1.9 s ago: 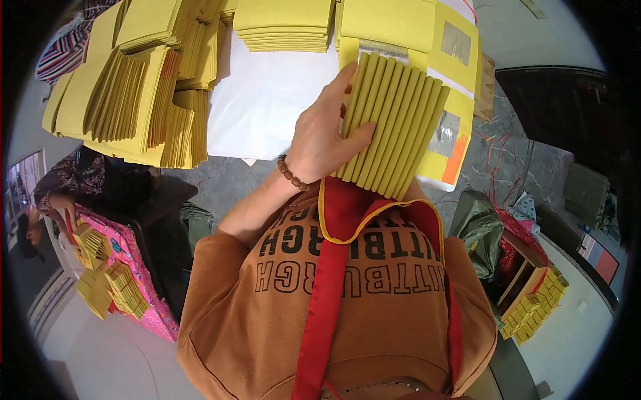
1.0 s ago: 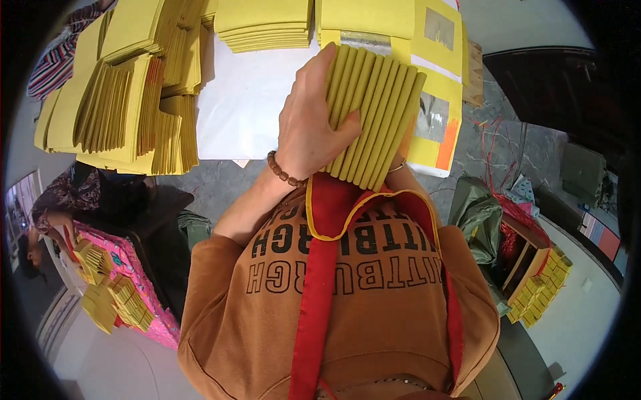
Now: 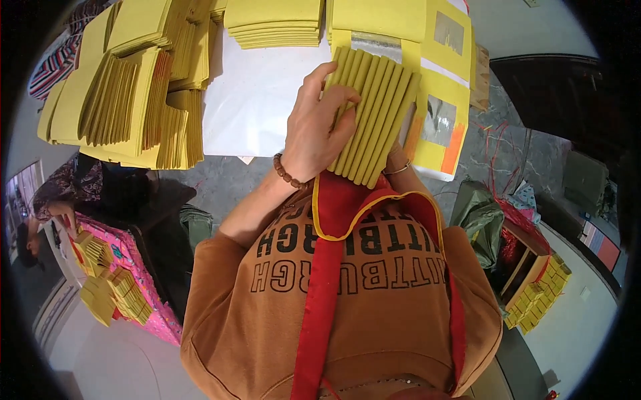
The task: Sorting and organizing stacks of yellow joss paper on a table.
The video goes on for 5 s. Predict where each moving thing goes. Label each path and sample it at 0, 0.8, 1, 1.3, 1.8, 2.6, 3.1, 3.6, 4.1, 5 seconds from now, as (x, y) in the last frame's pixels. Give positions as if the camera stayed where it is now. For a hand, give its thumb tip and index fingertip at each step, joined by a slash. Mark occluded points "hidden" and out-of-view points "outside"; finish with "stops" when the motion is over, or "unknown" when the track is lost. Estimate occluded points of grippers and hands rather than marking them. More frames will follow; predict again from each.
thick stack of folded yellow joss paper: (371, 117) (335, 112) (333, 109) (330, 110) (344, 104) (347, 84) (311, 98) (259, 31) outside outside
thin folded bundle of yellow joss paper: hidden hidden hidden hidden (286, 95) (244, 133) stops
yellow joss paper bundle with silver foil: (379, 25) (379, 25) (379, 25) (379, 25) (379, 25) (379, 25) (379, 25) (379, 25) (379, 25) outside
left hand: (342, 111)/(350, 97) (305, 105)/(304, 87) (311, 104)/(297, 85) (308, 102)/(296, 96) (266, 87)/(262, 82) (228, 136)/(204, 129) (257, 104)/(253, 85) (223, 44)/(240, 29) outside outside
right hand: (388, 110)/(354, 99) (350, 107)/(335, 99) (342, 108)/(333, 94) (339, 108)/(334, 93) (334, 96)/(336, 89) (371, 67)/(354, 68) (325, 78)/(313, 71) (360, 99)/(342, 93) (368, 103)/(363, 94) (370, 61)/(375, 35)

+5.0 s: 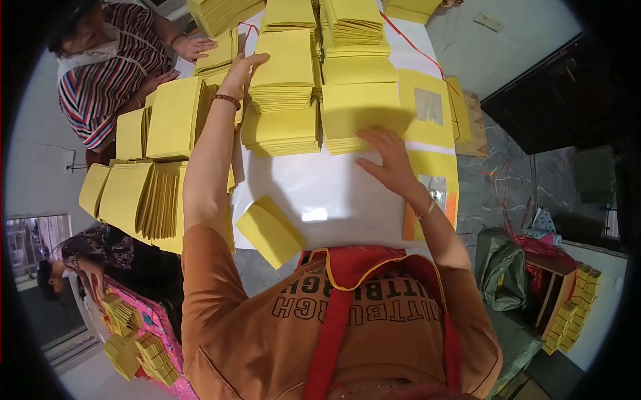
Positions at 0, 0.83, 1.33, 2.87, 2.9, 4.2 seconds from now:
thin folded bundle of yellow joss paper: (270, 232) (270, 232) (270, 232) (329, 197) (329, 197) (334, 194)
yellow joss paper bundle with silver foil: (365, 112) (362, 120) (365, 129) (365, 129) (365, 129) (361, 116)
left hand: (269, 55)/(270, 53) (355, 138)/(366, 124) (275, 258)/(253, 246) (359, 194)/(353, 187) (362, 190)/(356, 186) (369, 139)/(370, 109)
right hand: (364, 164)/(365, 139) (377, 140)/(382, 124) (394, 155)/(399, 138) (444, 188)/(446, 176) (444, 189)/(446, 176) (446, 190)/(447, 182)

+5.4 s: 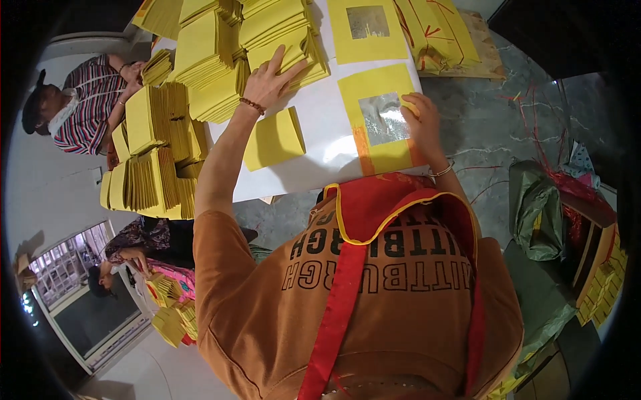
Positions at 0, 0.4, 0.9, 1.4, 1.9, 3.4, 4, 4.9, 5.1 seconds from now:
left hand: (286, 78)/(301, 64) (290, 82)/(301, 69) (283, 81)/(297, 72) (294, 90)/(298, 75) (277, 86)/(287, 72) (271, 80)/(287, 62) (278, 75)/(285, 58) (281, 74)/(285, 61) (293, 83)/(301, 73)
right hand: (404, 110)/(405, 99) (403, 111)/(404, 100) (402, 111)/(403, 100) (356, 86)/(346, 78) (358, 86)/(351, 77) (307, 70)/(307, 55) (306, 69)/(308, 55) (311, 67)/(309, 54) (318, 81)/(315, 66)

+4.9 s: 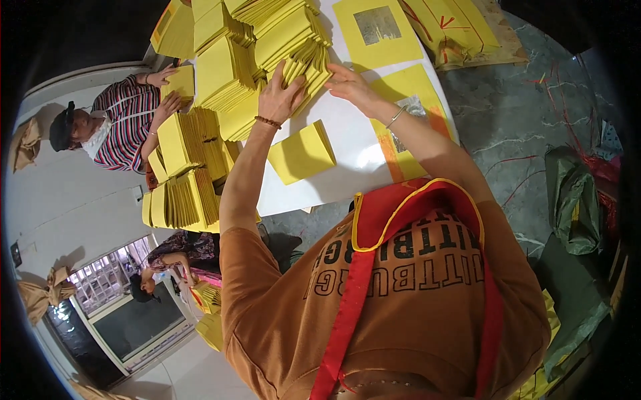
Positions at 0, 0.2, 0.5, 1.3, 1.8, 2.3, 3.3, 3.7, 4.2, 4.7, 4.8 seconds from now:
thin folded bundle of yellow joss paper: (301, 152) (301, 152) (301, 152) (298, 142) (295, 76) (305, 75) hidden hidden hidden hidden hidden
yellow joss paper bundle with silver foil: (298, 72) (306, 75) (296, 85) (268, 111) (268, 111) hidden hidden hidden hidden hidden hidden
left hand: (303, 89)/(303, 77) (316, 96)/(321, 86) (316, 102)/(329, 87) (289, 159)/(288, 136) (305, 79)/(304, 63) (332, 94)/(317, 63) (373, 136)/(369, 110) (394, 143)/(388, 115) (399, 154)/(399, 135) (386, 162)/(395, 128) (380, 157)/(391, 134)
right hand: (328, 80)/(325, 66) (339, 92)/(334, 78) (341, 94)/(337, 80) (381, 76)/(373, 60) (352, 98)/(343, 76) (349, 93)/(347, 70) (454, 126)/(453, 110) (449, 129)/(445, 114) (443, 126)/(437, 115) (444, 133)/(441, 118) (445, 142)/(438, 129)

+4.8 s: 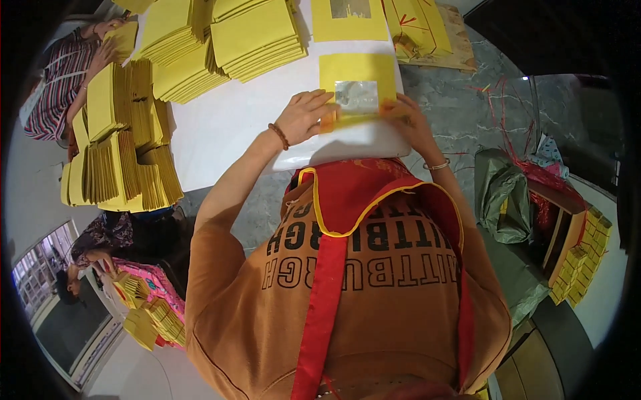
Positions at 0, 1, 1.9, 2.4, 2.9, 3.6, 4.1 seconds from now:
yellow joss paper with silver foil and orange edges: (358, 94) (362, 99) stops
left hand: (323, 129)/(339, 106) (333, 113)/(328, 106) (326, 100)/(319, 104) (365, 133)/(370, 103) (358, 135)/(351, 91) (353, 136)/(356, 100) (347, 113)/(359, 93)
right hand: (392, 122)/(387, 109) (384, 111)/(389, 97) (379, 114)/(382, 111) (379, 116)/(384, 106) (350, 128)/(355, 102) (358, 120)/(361, 97) (384, 102)/(395, 82)

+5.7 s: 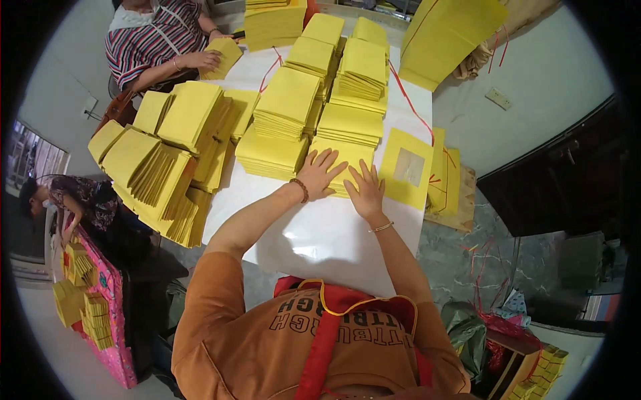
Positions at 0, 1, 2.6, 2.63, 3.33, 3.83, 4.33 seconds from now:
left hand: (332, 191)/(346, 162) (355, 236)/(375, 221) (391, 182)/(409, 171) (391, 180)/(408, 170) (379, 259)/(389, 251) (367, 286)/(371, 275) (357, 294)/(359, 283)
right hand: (346, 185)/(352, 169) (372, 218)/(379, 207) (409, 257)/(409, 249) (409, 256)/(409, 249) (416, 248)/(416, 241) (390, 251)/(387, 244) (358, 251)/(354, 245)

